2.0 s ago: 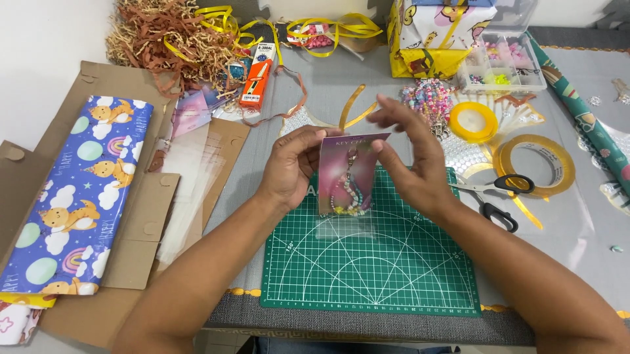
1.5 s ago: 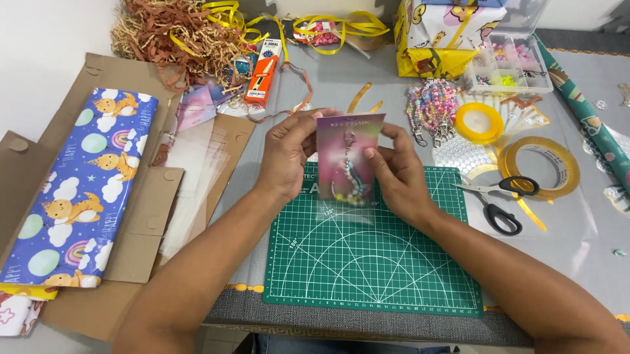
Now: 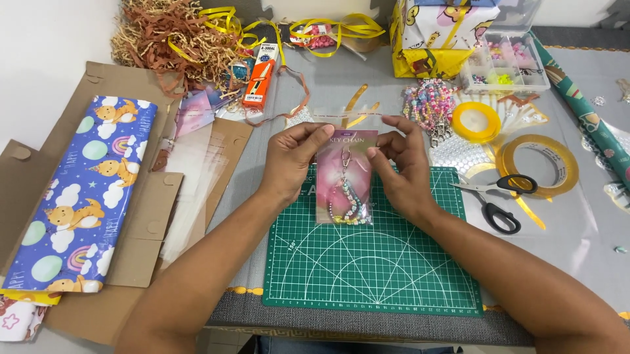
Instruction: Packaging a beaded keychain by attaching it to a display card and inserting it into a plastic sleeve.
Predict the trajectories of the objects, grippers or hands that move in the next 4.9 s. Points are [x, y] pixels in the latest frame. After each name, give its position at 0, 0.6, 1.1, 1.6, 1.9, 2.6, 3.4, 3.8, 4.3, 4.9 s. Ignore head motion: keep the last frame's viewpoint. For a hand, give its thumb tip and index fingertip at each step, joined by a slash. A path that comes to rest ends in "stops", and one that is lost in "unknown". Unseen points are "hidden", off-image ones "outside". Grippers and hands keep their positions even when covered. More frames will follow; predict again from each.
beaded keychain on pink card in clear sleeve: [345, 175] [350, 169] [352, 179] [353, 175] [353, 176] [351, 179] [358, 148] [354, 141] [363, 153] [366, 155]
left hand: [334, 128]/[337, 125] [330, 129]/[330, 123] [331, 131]/[331, 127] [332, 129]/[333, 120] [335, 134]/[335, 124] [343, 148]/[336, 138] [360, 176]/[358, 164] [359, 172]/[354, 169] [357, 165]/[355, 167] [364, 176]/[359, 165]
right hand: [372, 150]/[386, 116] [380, 131]/[373, 123] [376, 130]/[374, 129] [376, 130]/[373, 121] [381, 131]/[376, 126] [382, 131]/[375, 138] [377, 133]/[402, 99] [364, 145]/[366, 146] [351, 149]/[355, 148] [348, 149]/[355, 154]

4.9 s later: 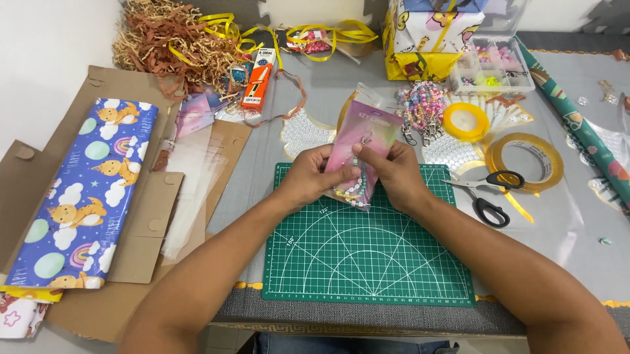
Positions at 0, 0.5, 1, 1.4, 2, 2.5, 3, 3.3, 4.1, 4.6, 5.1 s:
beaded keychain on pink card in clear sleeve: [361, 152] [372, 140] [374, 141] [369, 138] [360, 146] [356, 150] [353, 145] [346, 141] [330, 116] [302, 98] [285, 84]
left hand: [360, 173]/[355, 162] [361, 190]/[359, 163] [363, 185]/[360, 168] [360, 181]/[357, 168] [353, 159]/[347, 156] [350, 157]/[347, 158] [350, 151]/[344, 151] [339, 143]/[335, 140] [311, 132]/[307, 119] [282, 107]/[279, 99] [270, 88]/[266, 85]
right hand: [344, 146]/[351, 151] [351, 142]/[359, 139] [350, 145]/[355, 139] [370, 136]/[365, 140] [353, 150]/[353, 156] [354, 145]/[350, 154] [346, 157]/[349, 149] [345, 159]/[345, 152] [363, 144]/[359, 127] [363, 146]/[363, 126] [360, 151]/[358, 132]

